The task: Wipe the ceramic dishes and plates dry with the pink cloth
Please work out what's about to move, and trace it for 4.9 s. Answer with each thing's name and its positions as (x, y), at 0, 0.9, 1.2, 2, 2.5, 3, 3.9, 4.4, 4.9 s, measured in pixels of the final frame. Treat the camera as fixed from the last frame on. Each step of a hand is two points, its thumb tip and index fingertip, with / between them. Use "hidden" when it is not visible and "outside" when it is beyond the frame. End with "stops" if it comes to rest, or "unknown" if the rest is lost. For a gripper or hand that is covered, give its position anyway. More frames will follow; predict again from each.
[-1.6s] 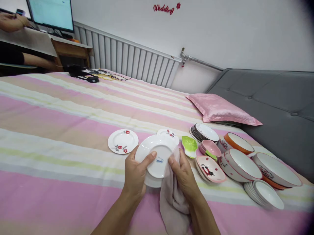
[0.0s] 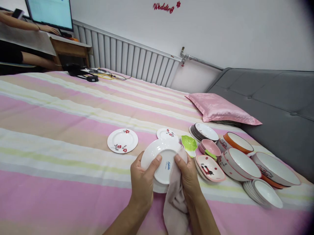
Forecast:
white ceramic plate with blue logo: (163, 166) (162, 176) (163, 167) (166, 166) (162, 172) (159, 168) (155, 181) (159, 169) (158, 169)
left hand: (161, 154)/(158, 148) (169, 162)/(167, 153) (162, 152)/(160, 147) (132, 144)/(118, 140) (169, 165)/(167, 156) (163, 163)/(162, 150) (164, 186)/(162, 184) (165, 169)/(165, 164) (165, 168)/(165, 167)
right hand: (175, 154)/(173, 145) (173, 162)/(167, 153) (174, 154)/(171, 146) (177, 153)/(175, 145) (172, 157)/(168, 152) (180, 151)/(178, 151) (164, 166)/(164, 164) (179, 156)/(178, 149) (179, 156)/(179, 150)

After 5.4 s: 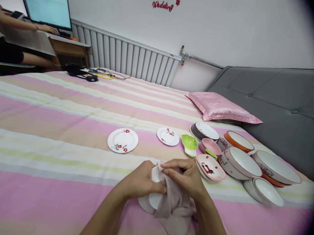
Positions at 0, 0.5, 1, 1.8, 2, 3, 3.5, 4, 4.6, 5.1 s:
white ceramic plate with blue logo: (155, 188) (157, 171) (157, 189) (156, 164) (157, 169) (153, 161) (146, 150) (154, 149) (148, 141) (146, 131)
pink cloth: (176, 202) (179, 201) (177, 202) (179, 200) (179, 202) (171, 195) (169, 196) (173, 196) (163, 203) (165, 217)
left hand: (167, 192)/(165, 187) (163, 167)/(165, 156) (170, 190)/(170, 182) (159, 159)/(157, 147) (162, 164)/(163, 155) (155, 151)/(154, 142) (144, 143)/(140, 135) (144, 143)/(146, 137) (137, 142)/(142, 135) (130, 133)/(140, 125)
right hand: (164, 170)/(161, 166) (178, 161)/(178, 156) (169, 169)/(167, 166) (179, 161)/(179, 156) (178, 161)/(179, 157) (170, 161)/(170, 144) (164, 165)/(161, 148) (173, 154)/(168, 143) (162, 159)/(159, 145) (159, 152)/(153, 137)

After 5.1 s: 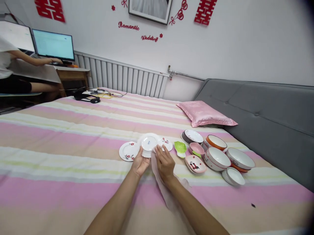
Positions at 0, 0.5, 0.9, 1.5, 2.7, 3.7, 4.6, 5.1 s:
white ceramic plate with blue logo: (150, 144) (146, 139) (147, 142) (152, 147) (150, 148) (148, 148) (152, 146) (152, 146)
pink cloth: (163, 183) (156, 171) (164, 162) (156, 166) stops
right hand: (158, 155)/(154, 148) (153, 147)/(153, 140) (150, 153)/(149, 147) (158, 148)/(157, 143) (150, 152)/(151, 143) (151, 153)/(149, 149) (154, 151)/(157, 145) (156, 149)/(155, 145)

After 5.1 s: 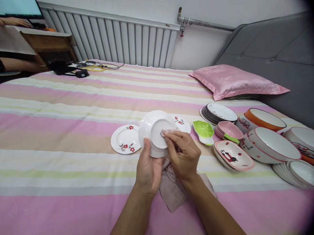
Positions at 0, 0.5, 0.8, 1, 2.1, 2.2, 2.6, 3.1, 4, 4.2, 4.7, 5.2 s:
white ceramic plate with blue logo: (159, 134) (166, 144) (163, 136) (157, 134) (168, 141) (170, 140) (173, 146) (166, 149) (169, 144) (162, 138) (145, 132) (140, 130)
pink cloth: (173, 187) (174, 186) (174, 188) (174, 186) (176, 194) (176, 195) (185, 179) (178, 192) (181, 180) (178, 180) (172, 188) (172, 192)
left hand: (147, 138)/(155, 129) (165, 142)/(173, 138) (150, 139)/(160, 137) (143, 137)/(153, 131) (176, 158)/(176, 158) (174, 156)/(179, 155) (181, 157)/(179, 155) (178, 160)/(173, 164) (176, 153)/(174, 149) (168, 147)/(159, 132) (140, 137)/(140, 127) (127, 137)/(141, 128)
right hand: (169, 139)/(165, 133) (174, 136)/(172, 132) (162, 146)/(156, 145) (162, 146)/(156, 144) (162, 145)/(156, 145) (159, 147)/(154, 149) (187, 128)/(184, 125) (171, 139)/(167, 136) (188, 128)/(186, 125) (186, 129)/(184, 126) (162, 143)/(160, 126) (155, 154)/(141, 149)

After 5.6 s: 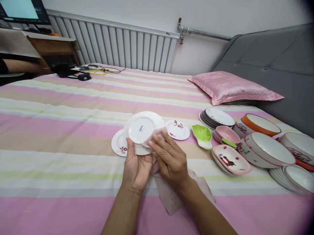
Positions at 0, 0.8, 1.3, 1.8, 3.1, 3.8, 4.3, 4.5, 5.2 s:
white ceramic plate with blue logo: (144, 133) (153, 146) (154, 149) (160, 135) (143, 135) (149, 142) (154, 154) (155, 152) (148, 138)
pink cloth: (171, 191) (171, 189) (176, 184) (173, 178) (169, 180) (175, 182) (182, 185) (182, 184) (171, 176)
left hand: (129, 139)/(139, 129) (140, 137)/(144, 130) (143, 140)/(147, 135) (153, 142)/(148, 129) (142, 139)/(134, 130) (147, 142)/(142, 131) (157, 150)/(154, 141) (150, 146)/(148, 133) (150, 142)/(143, 132)
right hand: (158, 153)/(149, 143) (172, 142)/(169, 128) (170, 138)/(165, 133) (175, 132)/(173, 129) (160, 146)/(156, 144) (168, 143)/(165, 140) (171, 149)/(168, 149) (174, 143)/(171, 145) (170, 139)/(171, 138)

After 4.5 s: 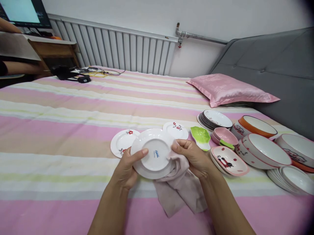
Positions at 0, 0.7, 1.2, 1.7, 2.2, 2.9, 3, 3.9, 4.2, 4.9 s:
white ceramic plate with blue logo: (154, 153) (147, 140) (148, 140) (157, 148) (159, 156) (161, 153) (161, 152) (150, 146) (152, 136) (158, 153)
pink cloth: (180, 185) (169, 177) (170, 179) (174, 181) (174, 185) (176, 183) (176, 182) (173, 178) (170, 175) (172, 187)
left hand: (149, 148)/(146, 136) (149, 144)/(142, 134) (149, 144)/(140, 133) (164, 155)/(162, 150) (168, 161)/(167, 160) (169, 161)/(169, 156) (169, 160)/(168, 153) (152, 145)/(142, 132) (156, 146)/(146, 130) (163, 151)/(159, 146)
right hand: (172, 145)/(169, 147) (168, 141)/(170, 140) (169, 140)/(166, 135) (176, 137)/(174, 131) (164, 148)/(159, 144) (172, 138)/(171, 135) (174, 136)/(173, 134) (169, 141)/(162, 136) (169, 139)/(163, 132) (178, 136)/(175, 146)

